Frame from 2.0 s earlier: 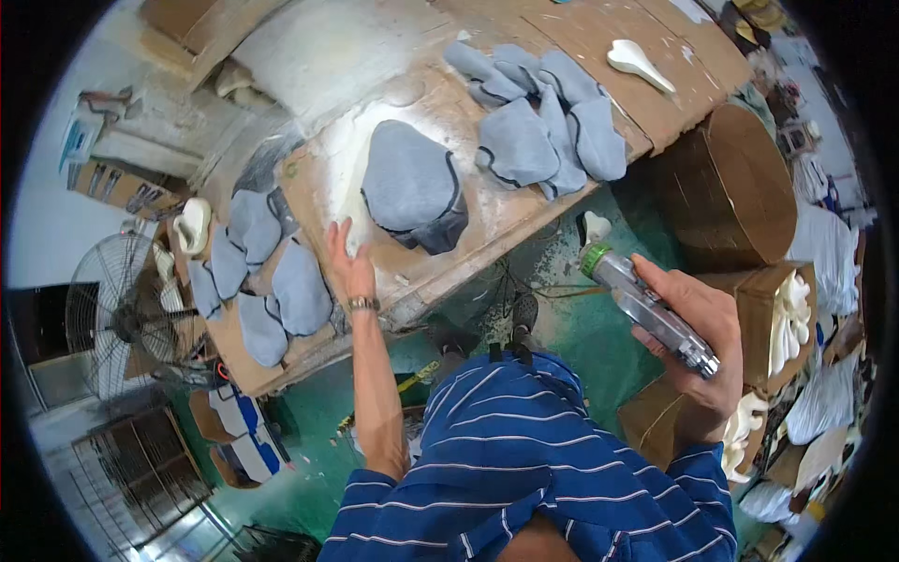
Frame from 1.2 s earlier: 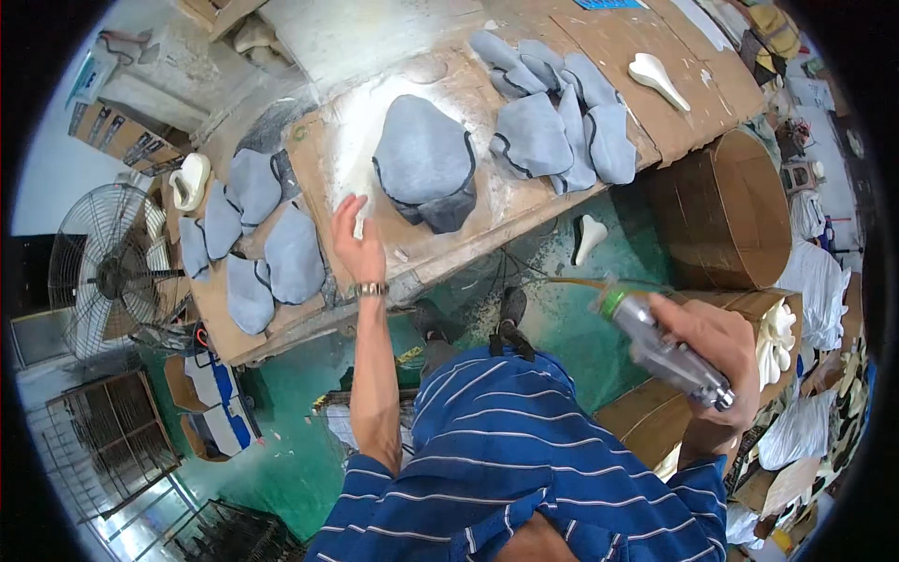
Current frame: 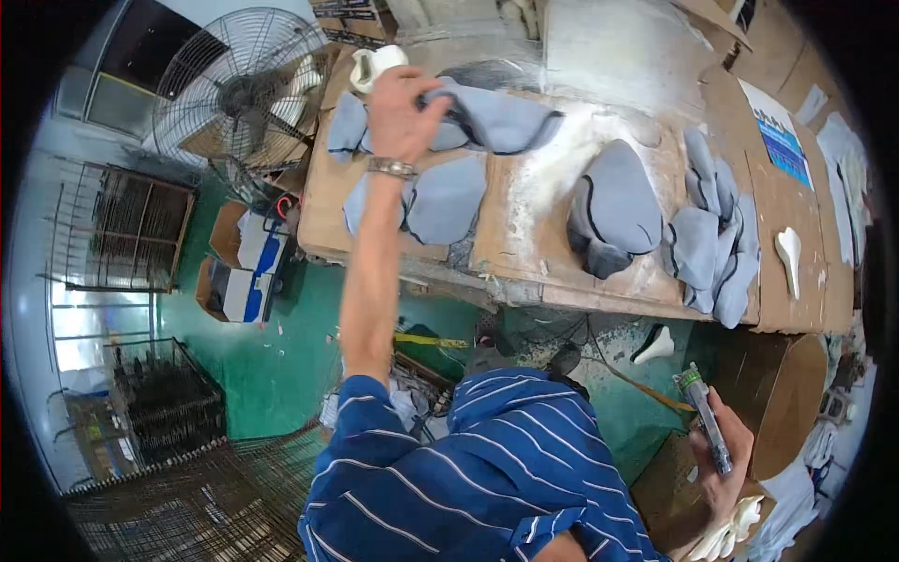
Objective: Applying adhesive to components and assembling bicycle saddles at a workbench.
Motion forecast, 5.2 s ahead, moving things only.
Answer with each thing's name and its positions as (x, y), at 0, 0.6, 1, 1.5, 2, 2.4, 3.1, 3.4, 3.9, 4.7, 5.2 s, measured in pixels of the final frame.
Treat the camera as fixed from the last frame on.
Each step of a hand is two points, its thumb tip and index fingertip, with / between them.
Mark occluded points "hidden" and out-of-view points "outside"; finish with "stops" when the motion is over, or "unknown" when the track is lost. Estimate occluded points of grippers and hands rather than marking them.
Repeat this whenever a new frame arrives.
metal spray gun with green nozzle: (705, 417) (670, 377) (731, 400) (730, 442) (710, 438) (596, 490) (678, 505) (703, 490) (746, 435) (722, 477) (739, 461)
grey saddle cover: (499, 119) (299, 179) (329, 206) stops
left hand: (444, 103)/(437, 88) (288, 201)/(276, 192) (315, 238)/(297, 232) (394, 308)/(389, 300) (445, 306)/(442, 295) (462, 313)/(463, 306) (455, 355)/(455, 356) (464, 340)/(465, 333) (450, 361)/(452, 358) (560, 223)/(557, 201) (604, 210)/(601, 198)
right hand: (694, 438)/(712, 393) (652, 394)/(672, 341) (709, 420)/(740, 366) (718, 474)/(749, 406) (700, 464)/(738, 396) (571, 506)/(621, 445) (668, 526)/(702, 482) (697, 509)/(729, 466) (740, 454)/(769, 409) (719, 498)/(742, 444) (733, 480)/(754, 439)

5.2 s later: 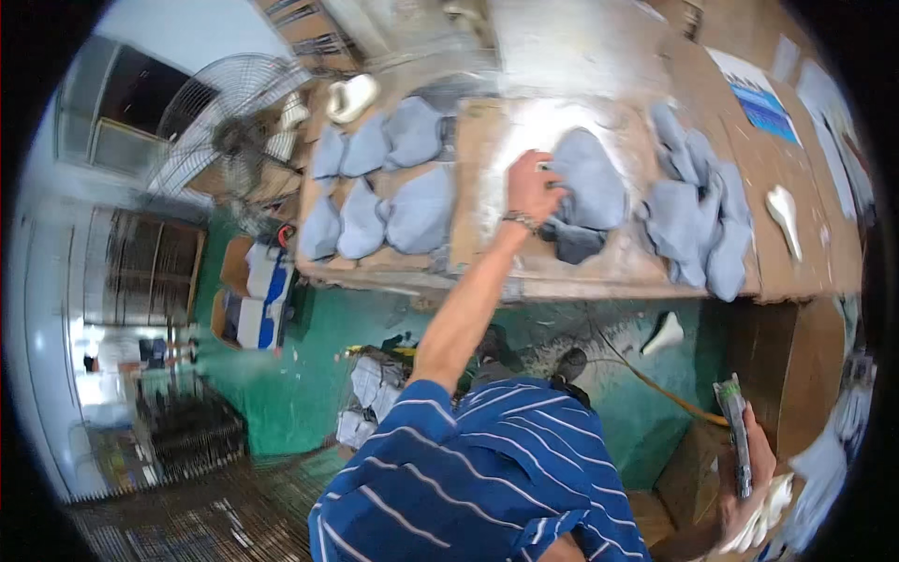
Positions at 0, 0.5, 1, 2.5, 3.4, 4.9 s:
metal spray gun with green nozzle: (735, 433) (681, 390) (572, 297) (503, 176) stops
grey saddle cover: (587, 180) (505, 149) (364, 323) (444, 175) (586, 169) (598, 183)
grey saddle cover: (419, 211) (419, 211) (419, 211) (419, 211) (419, 211) (446, 205)
left hand: (563, 194)/(557, 183) (448, 138)/(442, 124) (329, 316)/(324, 304) (396, 165)/(396, 145) (566, 183)/(543, 146) (336, 241)/(338, 244)
right hand: (724, 454)/(747, 405) (662, 409)/(681, 368) (557, 321)/(574, 265) (511, 266)/(514, 260) (595, 198)/(600, 190) (464, 232)/(472, 232)

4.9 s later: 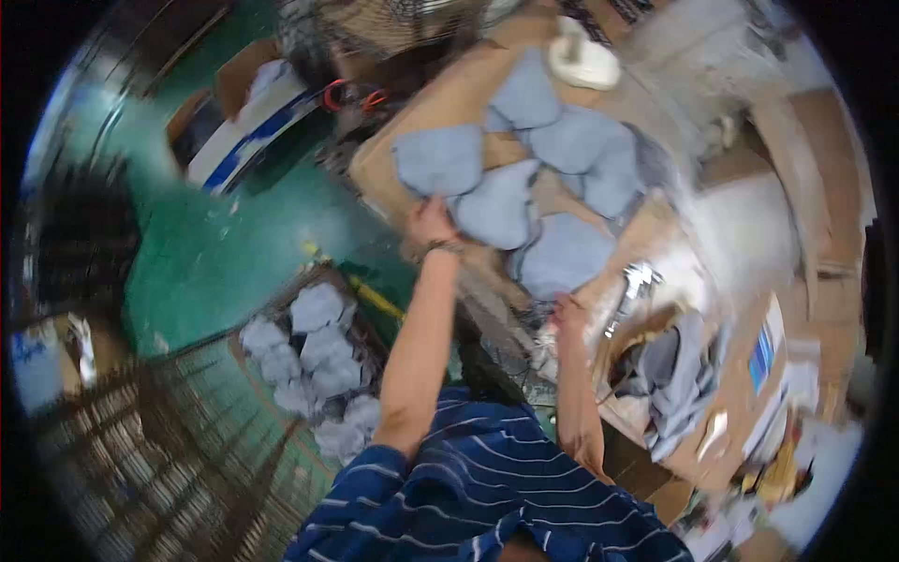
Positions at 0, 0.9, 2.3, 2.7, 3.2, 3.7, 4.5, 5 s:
grey saddle cover: (438, 159) (287, 336) (298, 406) stops
grey saddle cover: (499, 205) (387, 310) (285, 373) stops
grey saddle cover: (565, 256) (459, 325) (265, 331) stops
pair of grey saddle covers: (551, 119) (551, 119) (551, 119) (551, 119) (550, 118) (393, 151) (316, 377) (330, 371)
grey saddle cover: (614, 176) (614, 176) (614, 176) (614, 176) (611, 173) (528, 170) (305, 313) (318, 309)
left hand: (438, 194)/(435, 197) (317, 343)/(320, 344) (325, 391)/(320, 395) (334, 286)/(332, 277) (521, 119)/(509, 126) (385, 160)/(377, 159) (349, 377)/(353, 370) (370, 365)/(372, 357)
right hand: (559, 294)/(561, 294) (492, 311)/(493, 306) (374, 325)/(374, 319) (477, 286)/(477, 282) (606, 212)/(609, 215) (577, 173)/(581, 159) (322, 304)/(326, 297) (340, 365)/(337, 362)

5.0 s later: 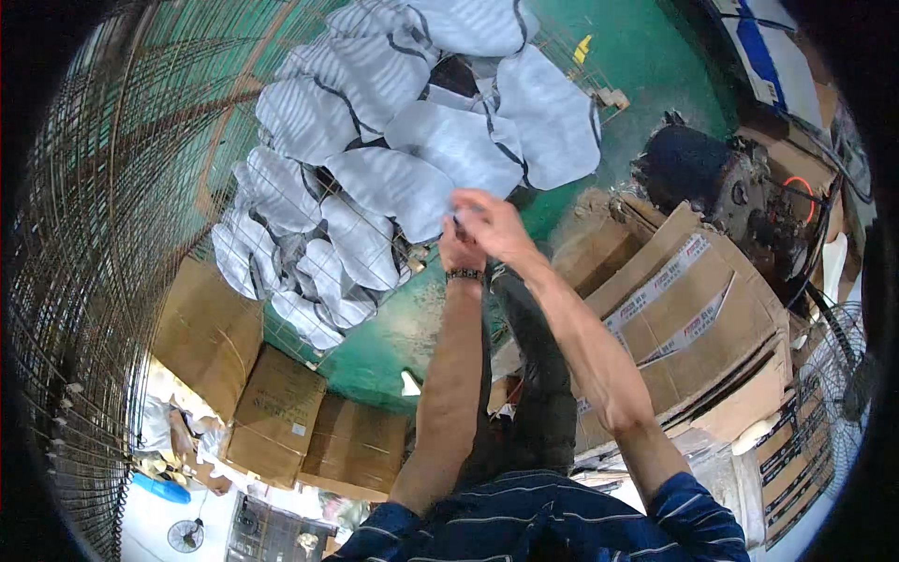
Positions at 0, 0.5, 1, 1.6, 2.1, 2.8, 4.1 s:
pair of grey saddle covers: (421, 169) (423, 171) (421, 173) (466, 222) stops
bunch of grey saddle covers: (502, 513) (502, 513) (502, 513) (502, 513) (502, 513) (502, 513) (460, 552)
grey saddle cover: hidden hidden hidden hidden (466, 514) (466, 514) (406, 551)
left hand: (443, 215)/(457, 211) (428, 239)/(442, 232) (423, 245)/(449, 259) (537, 322)/(585, 324) outside/(581, 550) (487, 520)/(487, 499) outside/(480, 557)
right hand: (463, 212)/(458, 194) (444, 195)/(440, 189) (490, 173)/(468, 178) (543, 372)/(530, 361) (497, 467)/(492, 459) (422, 495)/(423, 489) (390, 539)/(391, 535)

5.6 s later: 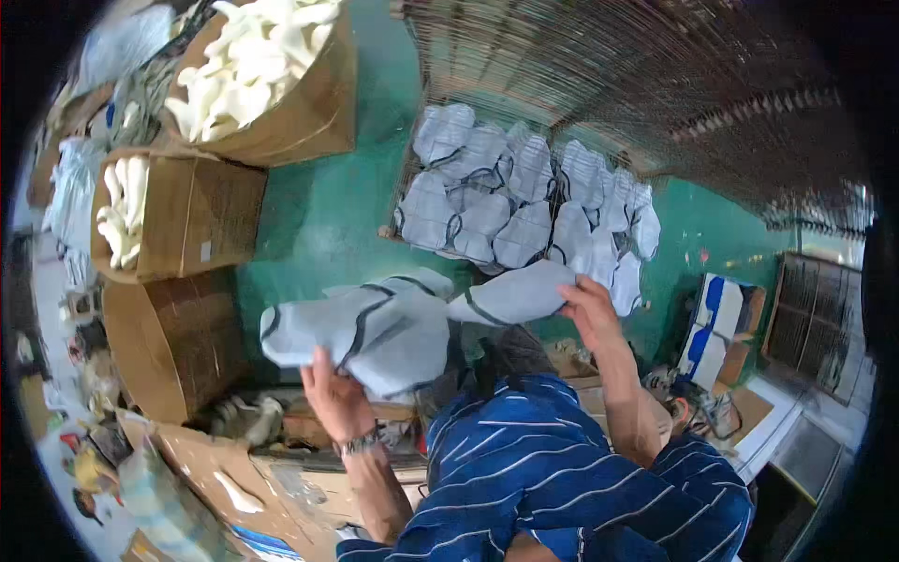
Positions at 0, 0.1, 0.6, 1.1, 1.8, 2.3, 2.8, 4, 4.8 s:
bunch of grey saddle covers: (365, 332) (393, 268) (468, 149) (437, 195) (445, 182) stops
grey saddle cover: (515, 295) (530, 261) (584, 168) (511, 217) hidden hidden hidden hidden (510, 197)
grey saddle cover: (336, 500) (336, 500) (336, 500) (336, 500) (336, 500) (336, 500) (347, 527) (255, 449) (504, 115)
left hand: (317, 356)/(314, 343) (355, 257)/(349, 250) (445, 149)/(437, 145) (426, 222)/(409, 226) (420, 226)/(412, 247) (323, 452)/(316, 466) (352, 535)/(352, 534) (284, 491)/(267, 480) (302, 297)/(287, 279)
right hand: (565, 286)/(556, 278) (581, 252)/(574, 248) (610, 200)/(609, 201) (518, 244)/(519, 250) (441, 196)/(435, 200) (483, 181)/(476, 187) (421, 267)/(424, 271) (302, 429)/(276, 429) (528, 118)/(526, 110)

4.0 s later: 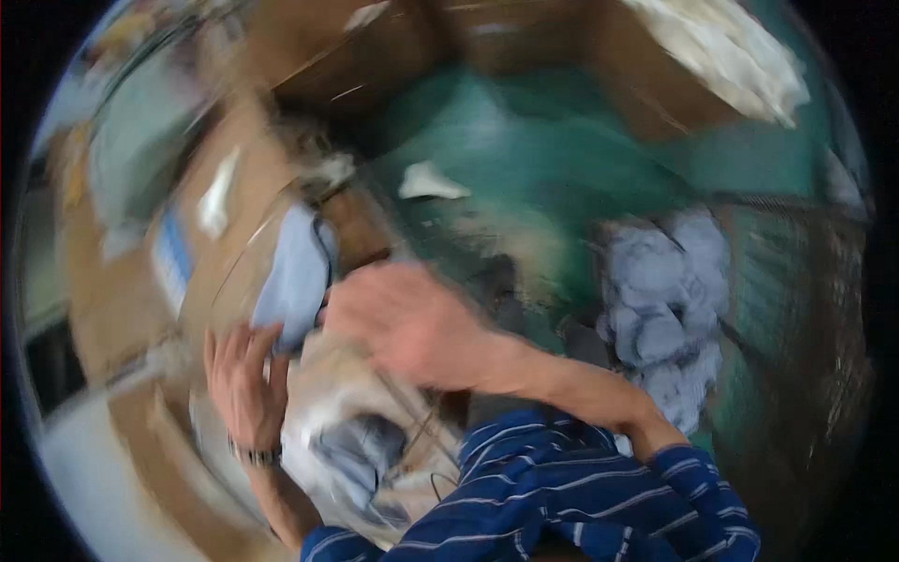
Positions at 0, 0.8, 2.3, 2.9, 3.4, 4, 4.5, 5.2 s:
grey saddle cover: (296, 278) (749, 343) (659, 333) (659, 333) (659, 333) (659, 333) hidden hidden
left hand: (274, 362)/(270, 333) (580, 263)/(575, 215) (649, 332)/(637, 322) (691, 345)/(693, 315) (657, 298)/(660, 273) (691, 353)/(701, 338) (641, 493)/(642, 492) (571, 525)/(565, 522)
right hand: (396, 351)/(369, 317) (747, 364)/(752, 359) (724, 399)/(733, 402) (758, 456)/(767, 460) (659, 432)/(681, 431) (569, 432)/(565, 430) (548, 478)/(549, 475) (429, 488)/(414, 494)

